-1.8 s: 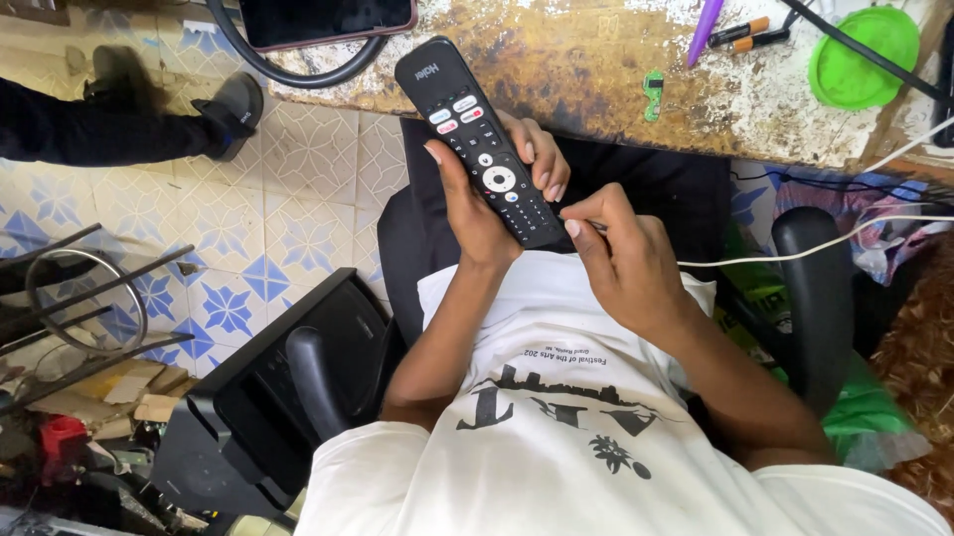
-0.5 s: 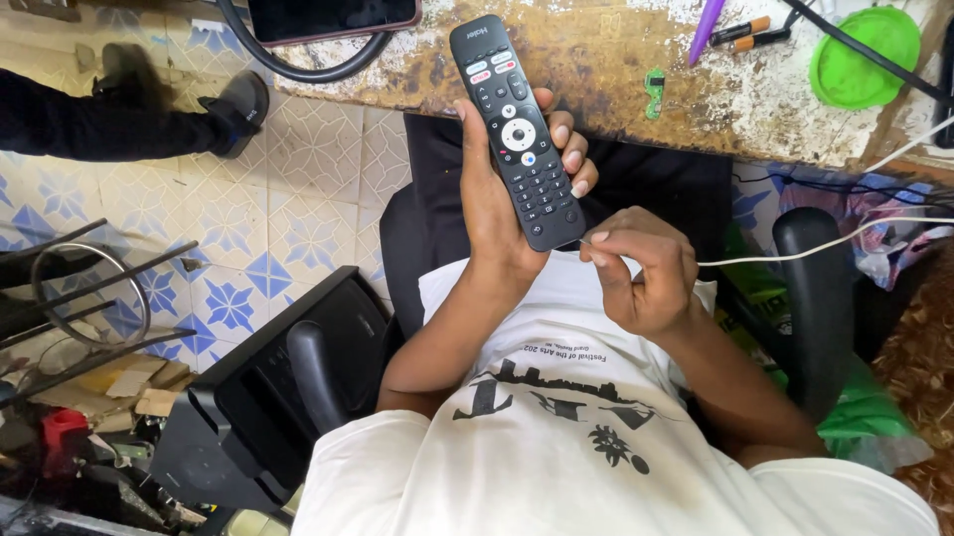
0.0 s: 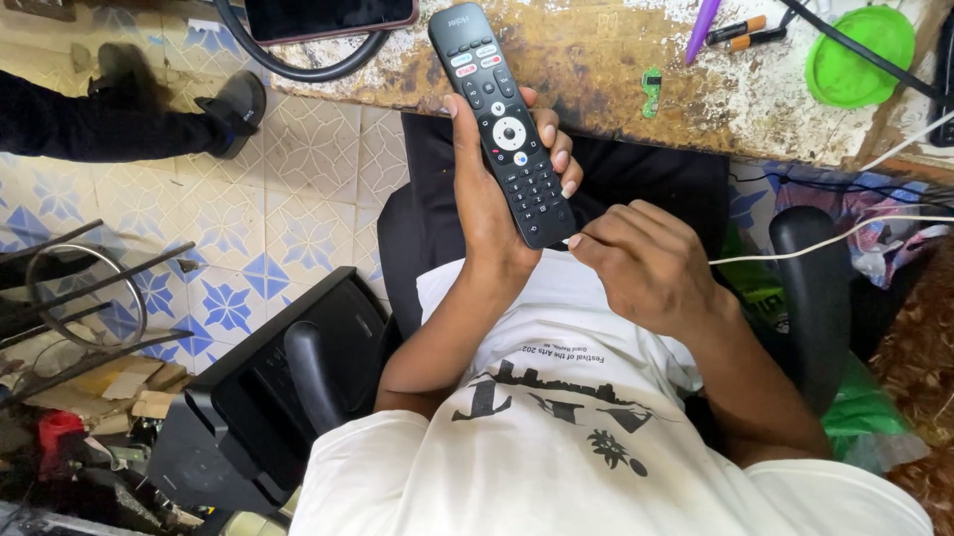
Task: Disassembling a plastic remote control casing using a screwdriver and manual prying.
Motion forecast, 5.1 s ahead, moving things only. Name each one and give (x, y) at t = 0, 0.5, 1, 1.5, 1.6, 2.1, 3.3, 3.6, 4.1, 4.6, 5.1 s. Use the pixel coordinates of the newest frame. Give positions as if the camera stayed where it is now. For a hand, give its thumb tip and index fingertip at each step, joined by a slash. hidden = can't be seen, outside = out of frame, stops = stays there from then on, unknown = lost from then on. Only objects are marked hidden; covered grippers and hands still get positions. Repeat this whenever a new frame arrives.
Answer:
black remote control body with green circuit board: (504, 128) (494, 135) (499, 140) (491, 133) (484, 139) (482, 142) (482, 59) (488, 50) (477, 67) stops
black remote back cover: hidden hidden hidden hidden (496, 130) (494, 130) hidden hidden (491, 64) (497, 71) (493, 62)
small metal prying blade: (571, 243) (577, 236) (583, 232) (593, 238) (584, 245) (580, 243) hidden hidden (553, 142) (553, 168) (570, 158)
left hand: (454, 103)/(534, 101) (442, 121)/(514, 105) (445, 124)/(517, 111) (437, 113)/(508, 90) (433, 110)/(500, 112) (433, 116)/(499, 127) (435, 18)/(486, 27) (454, 13)/(494, 17) (463, 29)/(496, 13) (473, 40)/(498, 17) (490, 43)/(483, 18)
right hand: (581, 242)/(579, 243) (590, 237)/(589, 238) (587, 243)/(598, 238) (605, 255)/(613, 248) (597, 256)/(606, 248) (591, 261)/(596, 243) (599, 91)/(604, 91) (603, 77)/(600, 78) (571, 147)/(569, 144) (571, 176)/(564, 170) (580, 168)/(574, 160)

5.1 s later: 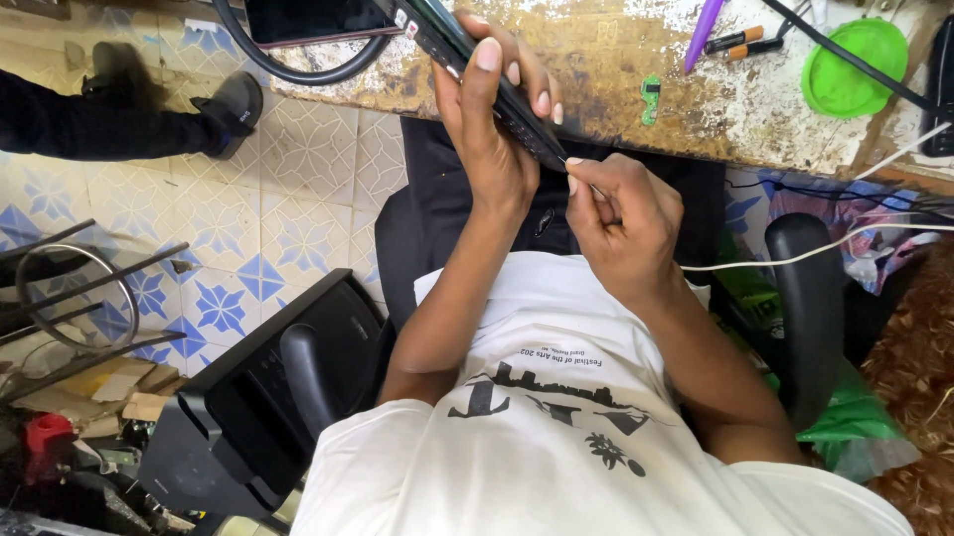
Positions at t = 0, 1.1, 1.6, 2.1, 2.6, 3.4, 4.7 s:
black remote control body with green circuit board: (480, 77) (450, 82) (467, 98) (483, 115) (503, 114) (455, 83) (391, 110)
black remote back cover: (495, 71) (460, 61) (479, 90) (496, 112) (515, 115) (462, 81) (393, 110)
small metal prying blade: (569, 167) (571, 145) (574, 203) (556, 232) (567, 234) hidden (601, 56)
left hand: (492, 53)/(485, 28) (490, 77)/(475, 57) (458, 80)/(484, 61) (469, 94)/(511, 64) (482, 90)/(539, 60) (429, 63)/outside (359, 118)/(413, 48)
right hand: (579, 176)/(573, 168) (579, 146)/(579, 147) (586, 226)/(591, 206) (573, 245)/(575, 232) (588, 243)/(590, 237) (618, 111)/(607, 110) (521, 113)/(534, 110)

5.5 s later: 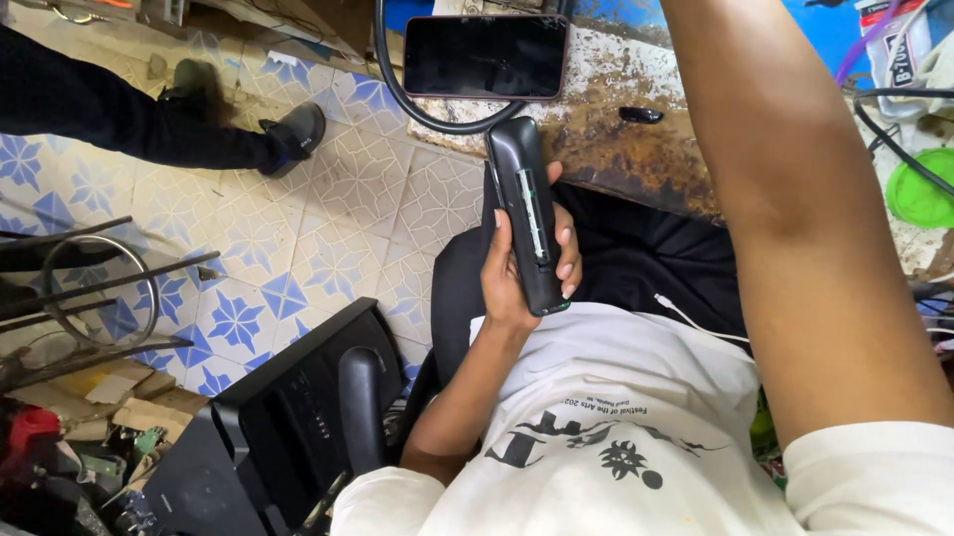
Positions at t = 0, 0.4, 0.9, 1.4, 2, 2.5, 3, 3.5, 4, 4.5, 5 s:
black remote control body with green circuit board: (525, 216) (531, 216) (587, 240) (599, 213) (588, 185) (593, 187) (615, 181) (614, 168) (621, 164) (612, 164) (624, 162)
black remote back cover: (528, 216) (533, 216) (588, 240) (602, 213) (590, 185) (597, 187) (623, 182) (622, 168) (629, 165) (619, 165) (631, 163)
green-handled screwdriver: hidden hidden (722, 244) (749, 288) (776, 339) (778, 329) (770, 308) (757, 280) (757, 267) (758, 265) (765, 250)
left hand: (501, 212)/(554, 167) (504, 214)/(560, 167) (580, 277)/(627, 169) (587, 228)/(633, 146) (545, 186)/(608, 109) (556, 185)/(615, 111) (605, 177)/(637, 108) (598, 145)/(634, 97) (609, 145)/(650, 102) (600, 143)/(646, 103) (613, 139)/(656, 100)

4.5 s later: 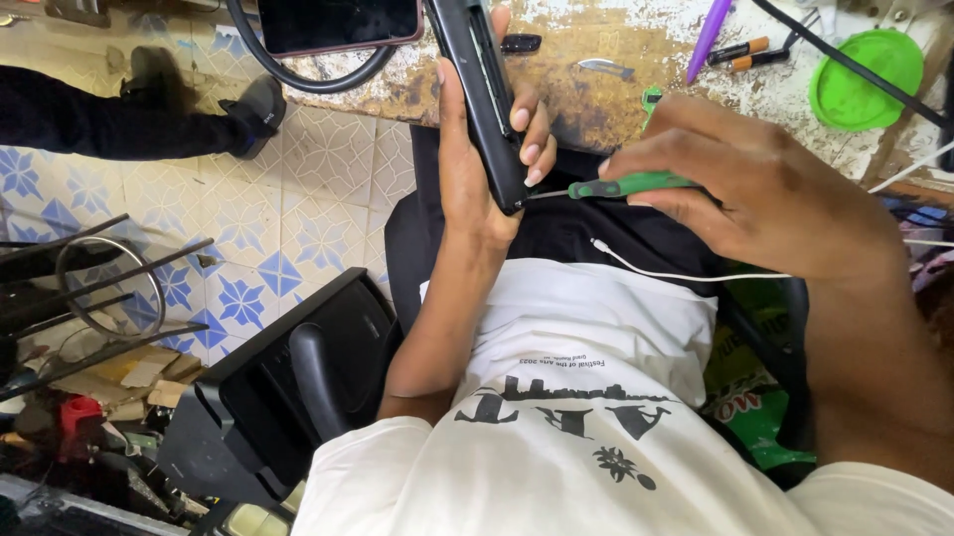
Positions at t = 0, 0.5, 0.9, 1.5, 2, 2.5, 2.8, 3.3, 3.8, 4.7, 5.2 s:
black remote control body with green circuit board: (475, 89) (493, 85) (486, 75) (481, 57) (478, 44) (483, 23) (478, 22) (461, 17) (463, 11) (479, 13) (470, 14)
black remote back cover: (483, 89) (500, 86) (494, 75) (489, 57) (486, 43) (489, 21) (484, 20) (467, 15) (469, 10) (485, 11) (476, 12)
green-handled screwdriver: (620, 186) (631, 167) (631, 167) (614, 151) (617, 132) (616, 116) (612, 112) (606, 97) (611, 95) (615, 98) (627, 87)
left hand: (447, 66)/(505, 10) (465, 60)/(520, 5) (455, 52)/outside (450, 32)/outside (447, 21)/outside outside outside outside/(495, 32) outside/(498, 32) outside outside/(510, 44)
right hand: (637, 201)/(616, 179) (645, 196)/(646, 141) (640, 194)/(644, 138) (647, 160)/(633, 144) (644, 140)/(641, 114) (663, 96)/(652, 88) (656, 94)/(653, 80) (644, 88)/(646, 75) (650, 83)/(650, 77) (655, 80)/(653, 80) (659, 48)/(669, 58)

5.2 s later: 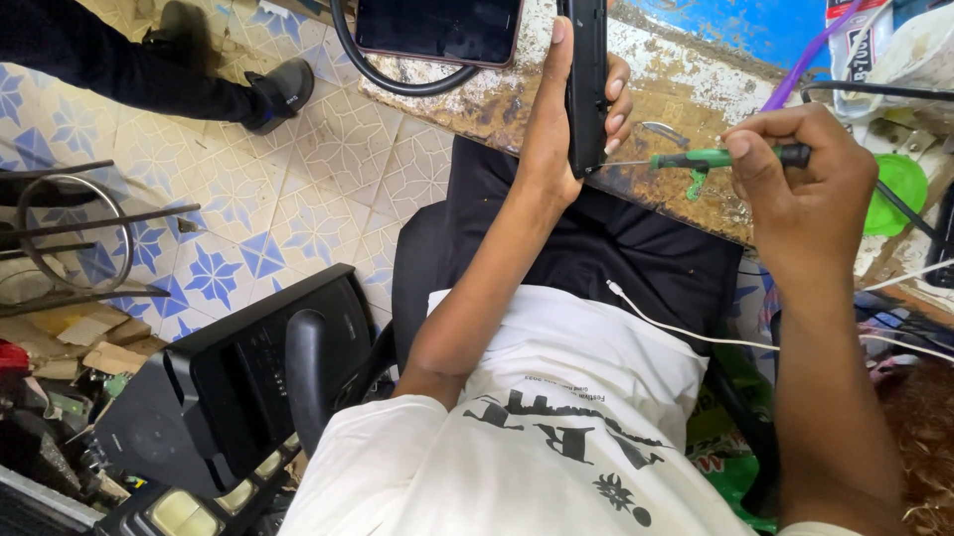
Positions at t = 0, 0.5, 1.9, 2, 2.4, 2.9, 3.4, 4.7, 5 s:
black remote control body with green circuit board: (584, 65) (572, 64) (563, 50) (563, 49) (558, 49) (555, 53) (582, 65) (559, 67) (555, 70)
black remote back cover: (590, 65) (578, 64) (569, 50) (569, 49) (564, 49) (565, 50) (590, 61) (569, 63) (564, 67)
green-handled screwdriver: (704, 158) (689, 168) (677, 148) (679, 149) (684, 148) (655, 75) (644, 74) stops
small metal prying blade: (665, 132) (665, 132) (665, 132) (665, 132) (665, 132) (644, 144) (622, 155) stops
left hand: (565, 31)/(609, 99) (559, 29)/(600, 97) (542, 14)/(589, 70) (541, 13)/(589, 66) (532, 17)/(584, 64) (533, 32)/outside (570, 59)/outside (540, 48)/(562, 15) (539, 61)/(553, 22)
right hand: (733, 132)/(734, 141) (706, 178)/(692, 158) (710, 151)/(718, 136) (712, 152)/(717, 138) (722, 147)/(725, 141) (650, 124)/(648, 117) (631, 143)/(632, 152) (621, 140)/(618, 140) (634, 136)/(627, 139)

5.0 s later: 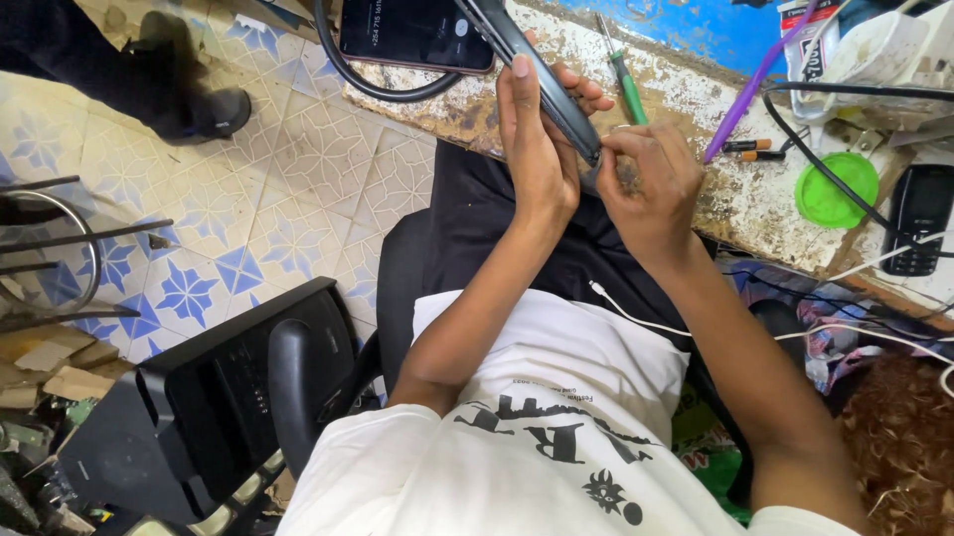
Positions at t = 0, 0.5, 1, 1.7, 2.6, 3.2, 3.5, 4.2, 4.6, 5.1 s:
black remote control body with green circuit board: (537, 77) (522, 84) (505, 73) (514, 40) (518, 45) (535, 42) (535, 68) (610, 124) (612, 66) (580, 131)
black remote back cover: (546, 74) (531, 80) (514, 69) (523, 36) (526, 41) (545, 39) (566, 55) outside (598, 25) (598, 25)
small metal prying blade: (601, 155) (601, 151) (592, 135) (586, 108) hidden hidden hidden hidden hidden hidden
left hand: (522, 68)/(534, 33) (508, 77)/(520, 42) (489, 67)/(500, 32) (490, 18)/(515, 6) (489, 4)/outside (525, 35)/(538, 0) (525, 52)/(544, 4) (615, 93)/(616, 127) (607, 117)/(604, 121) (502, 154)/(513, 137)
right hand: (613, 139)/(607, 142) (615, 145)/(611, 146) (609, 129)/(605, 132) (596, 106)/(592, 111) (599, 88)/(599, 92) (555, 116)/(556, 69) (583, 107)/(565, 64) (688, 46)/(692, 20) (555, 59)/(566, 13) (445, 79)/outside

